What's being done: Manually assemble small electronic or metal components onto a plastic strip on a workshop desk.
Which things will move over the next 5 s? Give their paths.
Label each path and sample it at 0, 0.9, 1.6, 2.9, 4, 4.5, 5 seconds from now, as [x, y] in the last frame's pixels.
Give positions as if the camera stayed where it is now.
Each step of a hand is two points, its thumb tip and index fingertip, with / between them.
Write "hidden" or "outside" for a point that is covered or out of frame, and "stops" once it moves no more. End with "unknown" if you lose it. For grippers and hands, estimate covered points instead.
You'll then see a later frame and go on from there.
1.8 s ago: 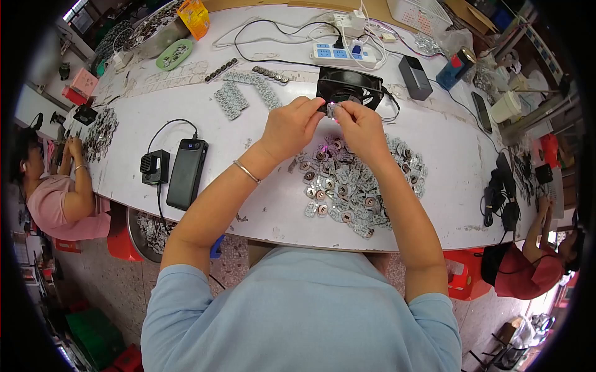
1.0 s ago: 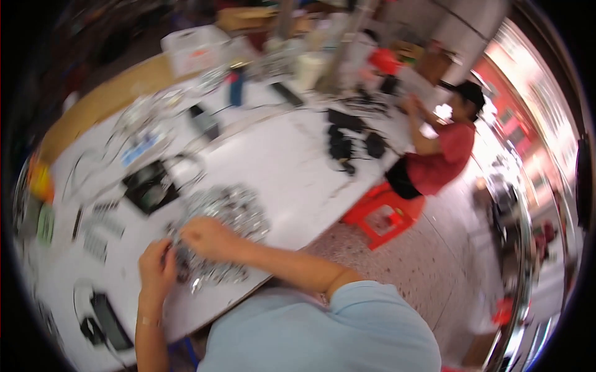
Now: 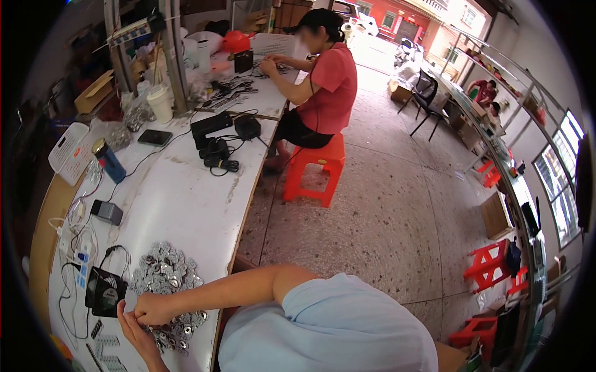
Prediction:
short grey strip of small circuit boards: [138, 328] [136, 322] [130, 319] [124, 314] [140, 329] [141, 327] [135, 318]
silver coin cell battery: hidden [135, 319] [128, 302] [122, 309] [139, 322] [142, 322] [136, 313]
left hand: [122, 312]/[118, 299] [139, 327]/[152, 335] [131, 324]/[125, 316] [131, 323]/[122, 318] [146, 338]/[122, 311] [145, 327]/[123, 304] [138, 327]/[127, 319]
right hand: [142, 324]/[150, 324] [139, 321]/[149, 323] [131, 308]/[134, 308] [122, 310]/[128, 315] [142, 323]/[148, 329] [144, 322]/[152, 325] [136, 315]/[143, 318]

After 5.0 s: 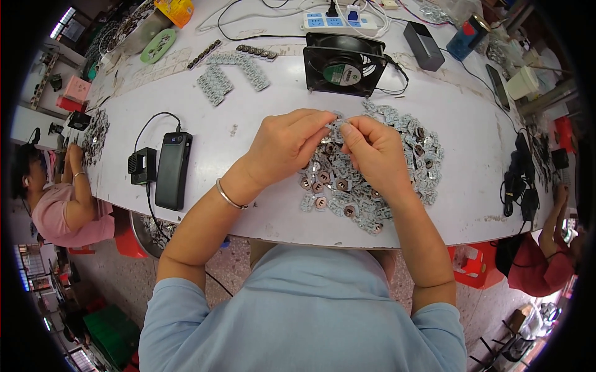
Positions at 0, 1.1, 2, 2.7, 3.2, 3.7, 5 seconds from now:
long grey strip of small circuit boards: [223, 60] [223, 60] [223, 60] [229, 54] [269, 101] [306, 178] [326, 179]
short grey strip of small circuit boards: [335, 126] [335, 103] [345, 141] hidden hidden hidden hidden
silver coin cell battery: [344, 125] [341, 99] [355, 138] [398, 157] [401, 168] [365, 168] [368, 171]
left hand: [322, 130]/[332, 115] [322, 115]/[325, 95] [336, 154]/[335, 148] [258, 79]/[243, 64] [273, 94]/[262, 93] [323, 162]/[318, 154] [318, 180]/[330, 168]
right hand: [343, 127]/[338, 136] [345, 103]/[344, 98] [357, 147]/[356, 140] [396, 161]/[393, 156] [399, 171]/[396, 166] [366, 173]/[358, 167] [363, 184]/[355, 177]

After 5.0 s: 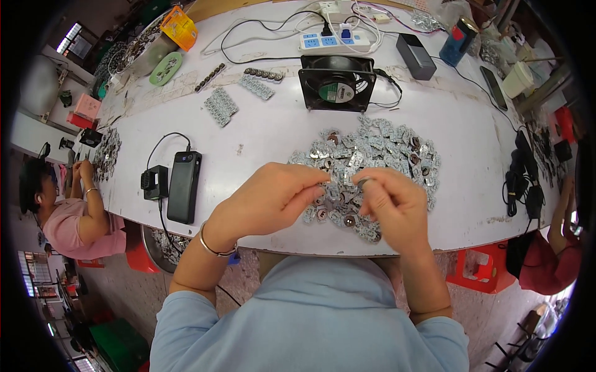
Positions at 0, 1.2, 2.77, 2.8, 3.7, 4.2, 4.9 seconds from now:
long grey strip of small circuit boards: [322, 190] [324, 170] hidden hidden [337, 163] [324, 173] [320, 165]
silver coin cell battery: [363, 181] [349, 164] [330, 119] [327, 117] [354, 152] [334, 162] [341, 157]
left hand: [317, 192]/[329, 181] [319, 183]/[323, 186] [318, 132]/[318, 112] [316, 131]/[316, 112] [329, 175]/[337, 149] [333, 185]/[348, 135] [331, 175]/[311, 187]
right hand: [359, 193]/[352, 187] [346, 170]/[337, 176] [334, 118]/[330, 119] [331, 117]/[326, 121] [354, 159]/[354, 155] [334, 165]/[332, 167] [339, 164]/[349, 177]

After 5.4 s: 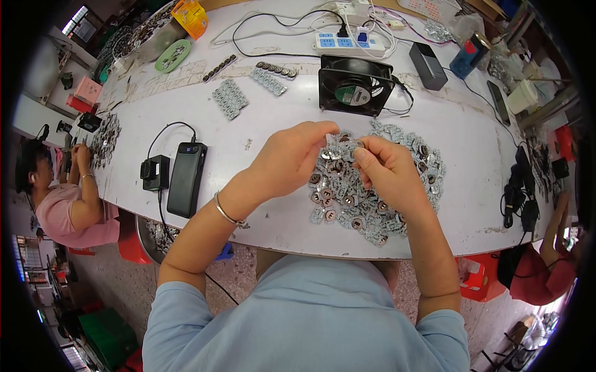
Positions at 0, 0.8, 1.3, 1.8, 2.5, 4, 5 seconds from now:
long grey strip of small circuit boards: [331, 141] [337, 133] [340, 129] [337, 160] [334, 168] [348, 142] [341, 119]
silver coin cell battery: [359, 145] [344, 112] [350, 121] [356, 157] [342, 163] [358, 137] [349, 113]
left hand: [326, 144]/[335, 129] [320, 123]/[324, 106] [332, 138]/[335, 128] [341, 175]/[355, 136] [347, 185]/[369, 143] [336, 147]/[343, 133] [331, 128]/[334, 117]
right hand: [356, 151]/[356, 162] [347, 116]/[349, 120] [350, 121]/[343, 133] [362, 161]/[356, 155] [344, 169]/[348, 176] [355, 143]/[351, 150] [347, 115]/[342, 126]

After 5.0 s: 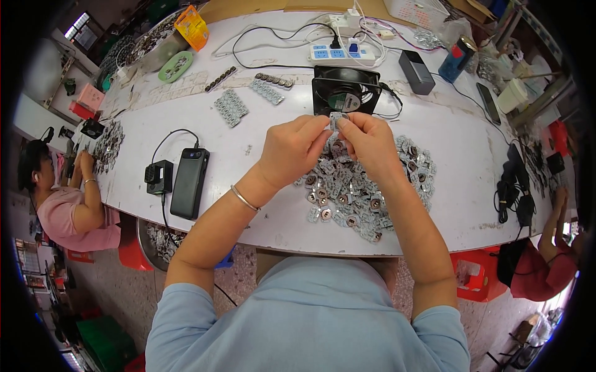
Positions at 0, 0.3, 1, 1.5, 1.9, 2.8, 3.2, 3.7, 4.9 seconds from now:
long grey strip of small circuit boards: [333, 124] [341, 155] [331, 169] [336, 168] [327, 144] [335, 150] [339, 152] [322, 158] [323, 143]
silver coin cell battery: [341, 118] [346, 154] [333, 174] [344, 163] [350, 143] [338, 122] [351, 150] [329, 161] [350, 142]
left hand: [324, 132]/[327, 122] [335, 166]/[340, 149] [342, 191]/[356, 149] [332, 177]/[321, 191] [324, 151]/[331, 136] [322, 136]/[323, 121] [338, 164]/[339, 150] [321, 132]/[333, 118] [324, 141]/[328, 136]
right hand: [339, 120]/[335, 131] [345, 165]/[345, 169] [337, 179]/[344, 187] [341, 168]/[346, 183] [347, 149]/[346, 159] [336, 123]/[331, 131] [351, 155]/[354, 161] [331, 168]/[328, 167] [346, 146]/[342, 152]

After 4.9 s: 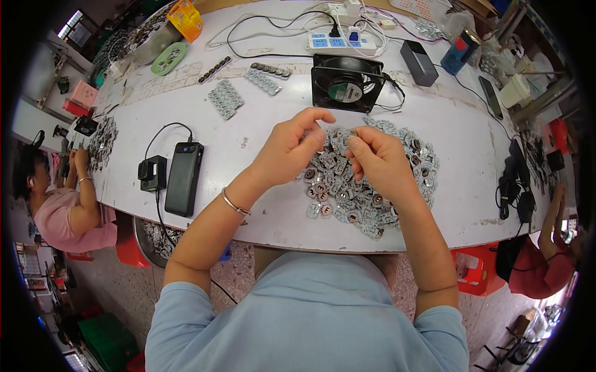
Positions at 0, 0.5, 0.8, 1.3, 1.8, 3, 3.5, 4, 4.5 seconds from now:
long grey strip of small circuit boards: [324, 136] [335, 129] [336, 135] [338, 146] [335, 151] [333, 139] [332, 126] [336, 126] [339, 126]
silver coin cell battery: [352, 135] [344, 125] [339, 109] [349, 146] [347, 153] [344, 135] [340, 122] [336, 105] [346, 121]
left hand: [324, 134]/[329, 128] [321, 130]/[332, 116] [323, 124]/[324, 105] [339, 152]/[339, 146] [325, 160]/[355, 130] [323, 141]/[331, 127] [321, 130]/[328, 115] [319, 119]/[317, 100] [329, 136]/[330, 126]
right hand: [348, 139]/[343, 146] [343, 129]/[343, 139] [340, 112]/[337, 119] [349, 154]/[353, 163] [350, 157]/[345, 151] [343, 136]/[338, 149] [339, 126]/[334, 137] [338, 106]/[336, 119] [345, 123]/[344, 141]

